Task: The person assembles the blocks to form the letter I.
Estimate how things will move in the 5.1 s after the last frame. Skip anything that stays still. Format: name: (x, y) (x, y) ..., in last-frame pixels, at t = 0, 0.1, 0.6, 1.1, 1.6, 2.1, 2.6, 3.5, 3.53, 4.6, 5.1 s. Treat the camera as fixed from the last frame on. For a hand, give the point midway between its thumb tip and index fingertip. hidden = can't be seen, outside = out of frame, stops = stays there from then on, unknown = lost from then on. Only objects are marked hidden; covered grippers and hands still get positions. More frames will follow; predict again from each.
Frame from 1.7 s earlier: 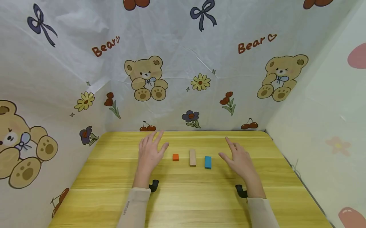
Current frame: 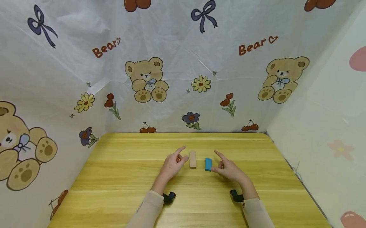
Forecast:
blue rectangular block: (208, 164) (208, 164) (208, 164) (208, 164) (208, 165) (208, 165) (206, 164) (201, 166) (201, 166) (194, 175) (193, 177)
left hand: (190, 152) (190, 153) (194, 156) (196, 159) (195, 162) stops
right hand: (215, 160) (215, 160) (213, 164) (212, 166) (212, 167) (212, 166) (210, 165) (205, 167) (204, 167) (197, 176) (196, 178)

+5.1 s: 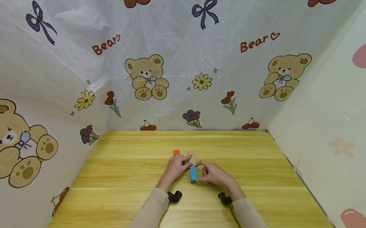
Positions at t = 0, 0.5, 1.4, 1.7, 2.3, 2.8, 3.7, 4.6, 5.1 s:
left hand: (195, 160) (195, 160) (195, 161) (196, 163) (196, 164) (196, 166) (197, 167) (189, 157) (182, 154)

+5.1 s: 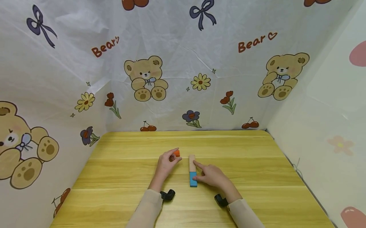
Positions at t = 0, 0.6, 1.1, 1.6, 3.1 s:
small orange cube: (177, 153) (177, 153) (176, 153) (179, 152) (191, 149)
left hand: (182, 154) (179, 154) (178, 154) (180, 152) (192, 149)

